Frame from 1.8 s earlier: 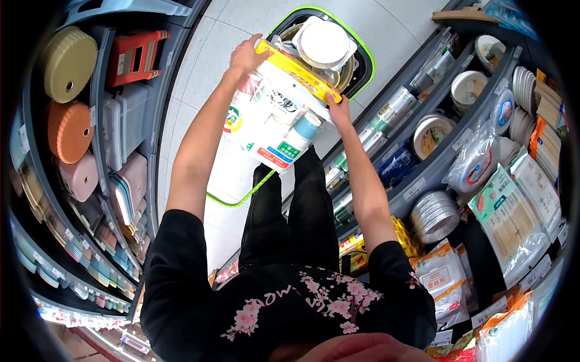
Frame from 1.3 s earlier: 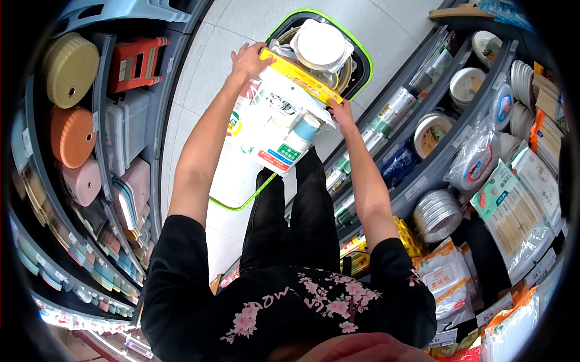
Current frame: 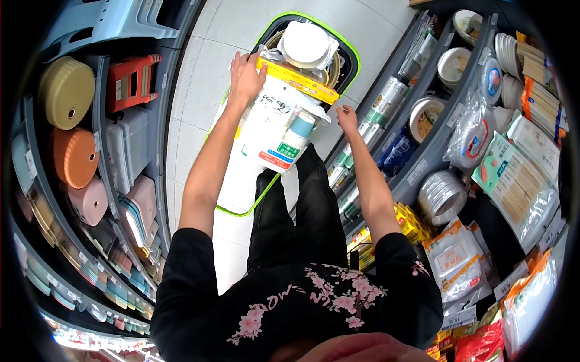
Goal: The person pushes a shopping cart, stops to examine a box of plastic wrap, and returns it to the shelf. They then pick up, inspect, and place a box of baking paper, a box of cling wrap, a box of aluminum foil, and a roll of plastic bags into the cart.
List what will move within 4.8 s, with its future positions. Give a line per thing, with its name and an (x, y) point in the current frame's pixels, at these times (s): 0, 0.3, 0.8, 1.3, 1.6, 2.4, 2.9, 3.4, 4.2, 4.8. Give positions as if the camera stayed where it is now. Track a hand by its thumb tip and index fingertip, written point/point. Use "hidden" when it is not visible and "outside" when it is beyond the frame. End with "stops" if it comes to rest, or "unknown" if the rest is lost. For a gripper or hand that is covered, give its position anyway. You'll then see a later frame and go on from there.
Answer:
white and green roll of PE bags: hidden hidden hidden (296, 319) (296, 319) (296, 319) (296, 319) (297, 318) (297, 318) (283, 334)
left hand: (265, 66)/(257, 53) (265, 137)/(261, 126) (282, 331)/(294, 312) (289, 360)/(326, 349) (307, 346)/(323, 341) (324, 320)/(332, 318) (323, 325)/(327, 321) (299, 326)/(303, 326) (300, 325)/(307, 322) (290, 345)/(298, 341)
right hand: (336, 107)/(342, 106) (340, 135)/(348, 125) (286, 341)/(303, 326) (288, 360)/(322, 353) (303, 347)/(323, 342) (305, 326)/(308, 325) (304, 325)/(308, 324) (288, 329)/(285, 330) (287, 334)/(285, 330) (268, 350)/(266, 345)

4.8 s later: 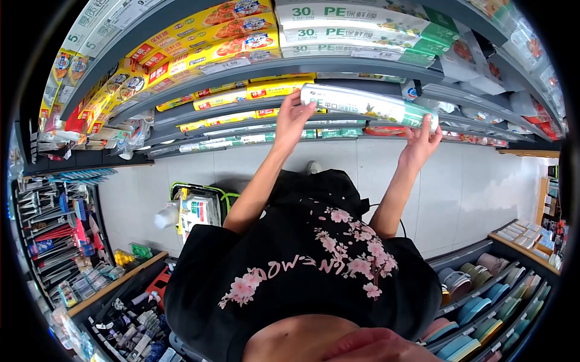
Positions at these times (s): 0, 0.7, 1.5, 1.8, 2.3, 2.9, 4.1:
white and green roll of PE bags: (369, 105) (316, 119) (262, 111) (267, 116) (238, 108) (273, 106) (311, 107)
left hand: (315, 104)/(306, 93) (254, 168)/(236, 121) (173, 67)/(172, 58) (181, 62)/(184, 55) (132, 113)/(137, 84) (189, 134)/(168, 128) (196, 135)/(207, 130)
right hand: (428, 118)/(433, 121) (391, 101)/(371, 104) (363, 177)/(348, 176) (357, 197)/(347, 186) (353, 133)/(346, 130) (367, 110)/(373, 93) (427, 118)/(423, 90)

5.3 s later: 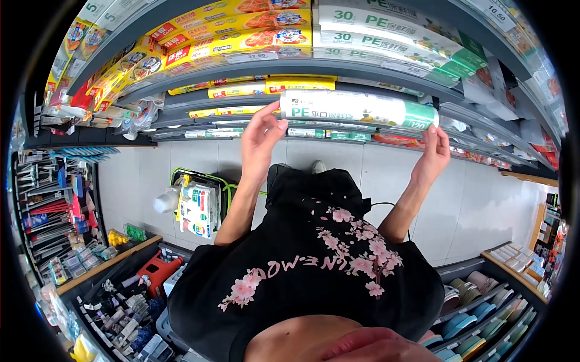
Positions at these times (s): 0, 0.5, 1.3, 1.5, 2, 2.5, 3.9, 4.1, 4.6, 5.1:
white and green roll of PE bags: (360, 108) (381, 98) (374, 92) stops
yellow roll of Glad plastic bags: (237, 90) (237, 90) (237, 90) (237, 90) (234, 89) (202, 100) (158, 133) (148, 120) (139, 113) (139, 109)
left hand: (284, 124)/(280, 105) (339, 111)/(326, 87) (331, 105)/(326, 89) (262, 104)/(258, 99) (218, 88)/(210, 91) (188, 110)/(171, 103) (143, 143)/(121, 128) (130, 134)/(117, 125) (132, 132)/(117, 119) (130, 130)/(116, 115)
right hand: (434, 130)/(436, 126) (427, 114)/(428, 113) (406, 109)/(421, 109) (361, 111)/(367, 105) (251, 96)/(260, 85) (242, 91)/(244, 95) (208, 108)/(208, 106) (205, 103)/(210, 92) (190, 109)/(199, 81) (192, 109)/(204, 80)

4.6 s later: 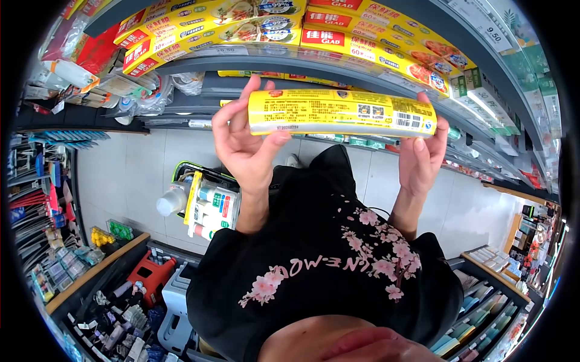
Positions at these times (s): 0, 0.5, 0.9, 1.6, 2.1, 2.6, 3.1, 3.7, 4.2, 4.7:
yellow roll of Glad plastic bags: (343, 112) (344, 105) (365, 99) (426, 103) (432, 110) (408, 98) (400, 94) (406, 95) (418, 99) (422, 104)
left hand: (289, 130)/(239, 96) (290, 127)/(241, 87) (309, 116)/(262, 76) (364, 112)/(310, 57) (387, 126)/(349, 74) (351, 119)/(307, 44) (349, 122)/(315, 46) (357, 127)/(329, 54) (369, 127)/(347, 54) (376, 131)/(351, 58)
right hand: (418, 140)/(431, 115) (417, 140)/(431, 115) (430, 139)/(441, 117) (467, 150)/(472, 131) (470, 140)/(471, 123) (461, 138)/(460, 108) (460, 135)/(460, 103) (463, 135)/(467, 99) (470, 144)/(474, 107) (469, 143)/(470, 106)

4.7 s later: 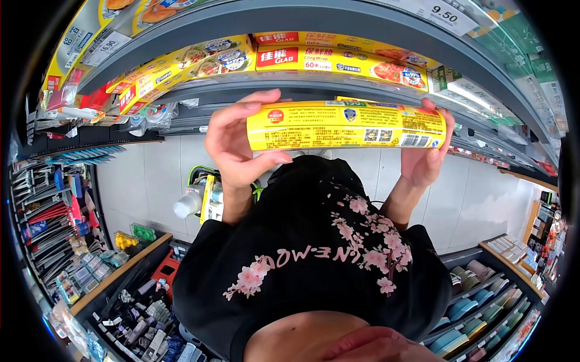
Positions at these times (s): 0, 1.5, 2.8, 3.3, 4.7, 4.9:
yellow roll of Glad plastic bags: (347, 126) (349, 131) (342, 126) (326, 126) (297, 98) (298, 97)
left hand: (293, 163)/(254, 105) (297, 162)/(261, 113) (288, 144)/(255, 92) (260, 138)/(228, 83) (267, 99)/(257, 94) (271, 102)/(261, 91)
right hand: (431, 153)/(439, 106) (430, 160)/(437, 118) (422, 165)/(434, 117) (398, 178)/(428, 128) (328, 103)/(332, 93) (330, 100)/(335, 90)

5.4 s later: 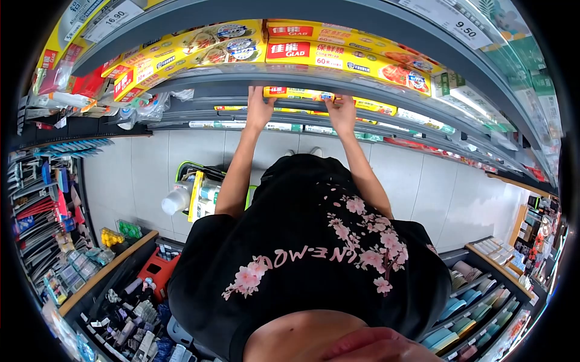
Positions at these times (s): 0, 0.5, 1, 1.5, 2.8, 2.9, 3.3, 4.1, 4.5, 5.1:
yellow Glad aluminum foil box: (79, 16) (79, 16) (79, 16) (79, 16) (173, 125) (190, 128) (232, 132) (195, 149) (168, 159) (193, 135)
left hand: (274, 97)/(269, 84) (274, 91)/(267, 88) (272, 93)/(276, 89) (73, 50)/(58, 54) (116, 178)/(93, 160) (123, 170)/(103, 152) (125, 174)/(118, 146) (122, 152)/(134, 141) (111, 199)/(113, 177) (115, 186)/(115, 170)
right hand: (327, 99)/(334, 94) (327, 101)/(331, 96) (357, 96)/(358, 90) outside (403, 156)/(457, 125) (393, 172)/(451, 144) (423, 158)/(427, 132) (350, 233)/(382, 170) (367, 143)/(354, 103) (358, 133)/(355, 118)

